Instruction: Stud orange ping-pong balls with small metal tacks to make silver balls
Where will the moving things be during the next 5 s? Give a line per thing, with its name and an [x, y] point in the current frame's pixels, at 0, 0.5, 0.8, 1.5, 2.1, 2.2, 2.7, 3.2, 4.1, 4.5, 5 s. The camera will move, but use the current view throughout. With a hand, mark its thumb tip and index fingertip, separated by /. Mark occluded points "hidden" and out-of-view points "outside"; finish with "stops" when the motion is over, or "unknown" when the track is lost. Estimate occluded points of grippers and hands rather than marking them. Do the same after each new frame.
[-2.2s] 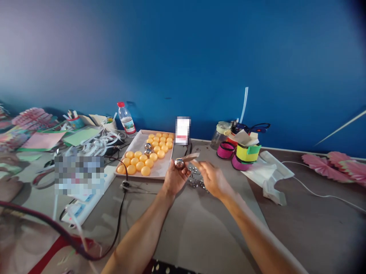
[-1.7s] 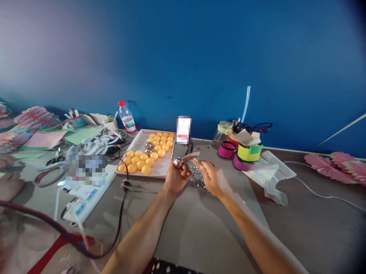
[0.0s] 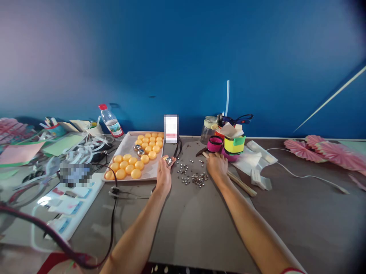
partly studded orange ping-pong ball: [168, 161] [170, 162] [169, 162] [169, 162] [169, 162] [169, 162] [169, 162] [170, 163] [171, 162] [172, 160] [175, 158]
pile of small metal tacks: [194, 176] [194, 176] [190, 175] [185, 176] [191, 174] [187, 175] [187, 174] [187, 177] [191, 178] stops
right hand: [209, 158]/[209, 157] [198, 162]/[195, 160] [193, 162]/[188, 161] [181, 171]/[180, 171] [182, 185]/[180, 175] [188, 181]/[186, 170] [187, 177]/[189, 165] [190, 175]/[185, 167] [192, 171]/[189, 174] [193, 169]/[192, 171] [193, 162]/[193, 164]

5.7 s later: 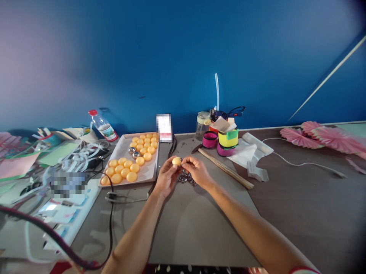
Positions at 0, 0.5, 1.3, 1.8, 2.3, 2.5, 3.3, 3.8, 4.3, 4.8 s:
right hand: [183, 164]/[183, 166] [182, 166]/[183, 168] [182, 166]/[185, 168] [183, 163]/[185, 165] [187, 170]/[186, 171] [187, 168]/[186, 172] [188, 159]/[188, 161] [187, 163]/[186, 161] [184, 164]/[185, 165] [184, 165]/[185, 166]

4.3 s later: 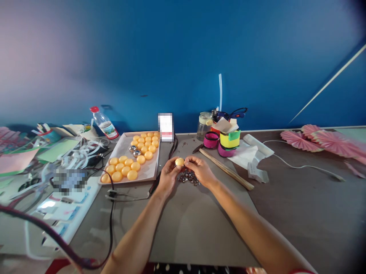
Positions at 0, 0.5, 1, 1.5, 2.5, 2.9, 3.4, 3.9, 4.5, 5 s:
partly studded orange ping-pong ball: [180, 162] [180, 163] [180, 163] [180, 164] [176, 161] [175, 162] [173, 161] stops
left hand: [180, 166]/[179, 159] [181, 167]/[179, 160] [181, 167]/[180, 160] [183, 168]/[180, 161] [177, 163]/[176, 158] [176, 162]/[175, 159] [173, 161]/[172, 157] stops
right hand: [185, 163]/[186, 165] [185, 165]/[187, 165] [185, 165]/[187, 166] [185, 167]/[187, 167] [189, 165]/[186, 164] [187, 169]/[185, 171] [185, 173]/[184, 174] [187, 169]/[186, 173] [186, 167]/[186, 171] [190, 164]/[186, 164]

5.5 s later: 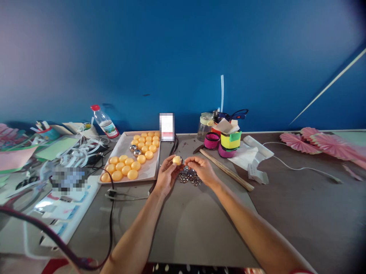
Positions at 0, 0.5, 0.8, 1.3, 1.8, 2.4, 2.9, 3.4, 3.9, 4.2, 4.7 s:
right hand: [188, 163]/[186, 163] [187, 163]/[187, 165] [186, 164]/[186, 165] [186, 165]/[187, 165] [189, 160]/[187, 161] [187, 171]/[184, 170] [187, 168]/[185, 171] [189, 163]/[187, 165] [188, 161]/[188, 162] [187, 161]/[189, 162] [186, 164]/[185, 164]

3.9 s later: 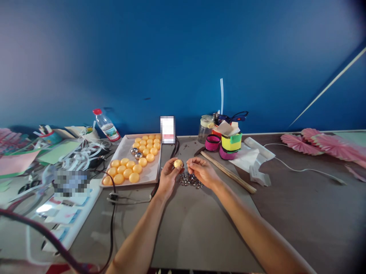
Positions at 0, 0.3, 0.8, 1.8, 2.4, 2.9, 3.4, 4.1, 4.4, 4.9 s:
left hand: [180, 167]/[177, 160] [181, 168]/[179, 161] [184, 169]/[181, 161] [177, 166]/[175, 159] [177, 166]/[175, 160] [179, 168]/[179, 160] [180, 168]/[180, 161] [181, 169]/[182, 161] [185, 171]/[184, 163] [177, 166]/[179, 159]
right hand: [189, 164]/[189, 164] [188, 164]/[190, 164] [187, 166]/[186, 167] [189, 167]/[186, 164] [189, 171]/[186, 173] [190, 165]/[188, 164] [186, 167]/[186, 167] [186, 170]/[188, 171] [185, 171]/[189, 171] [189, 172]/[185, 169]

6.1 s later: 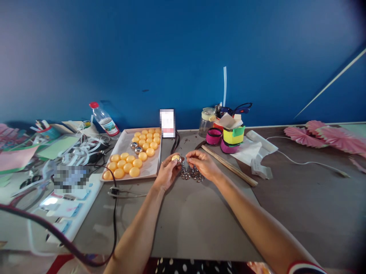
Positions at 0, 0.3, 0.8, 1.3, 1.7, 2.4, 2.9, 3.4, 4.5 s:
right hand: [189, 159]/[188, 157] [186, 160]/[186, 160] [185, 161]/[185, 163] [185, 163]/[186, 163] [191, 156]/[189, 157] [189, 163]/[187, 165] [191, 159]/[190, 158] [189, 156]/[191, 157] [185, 161]/[186, 163]

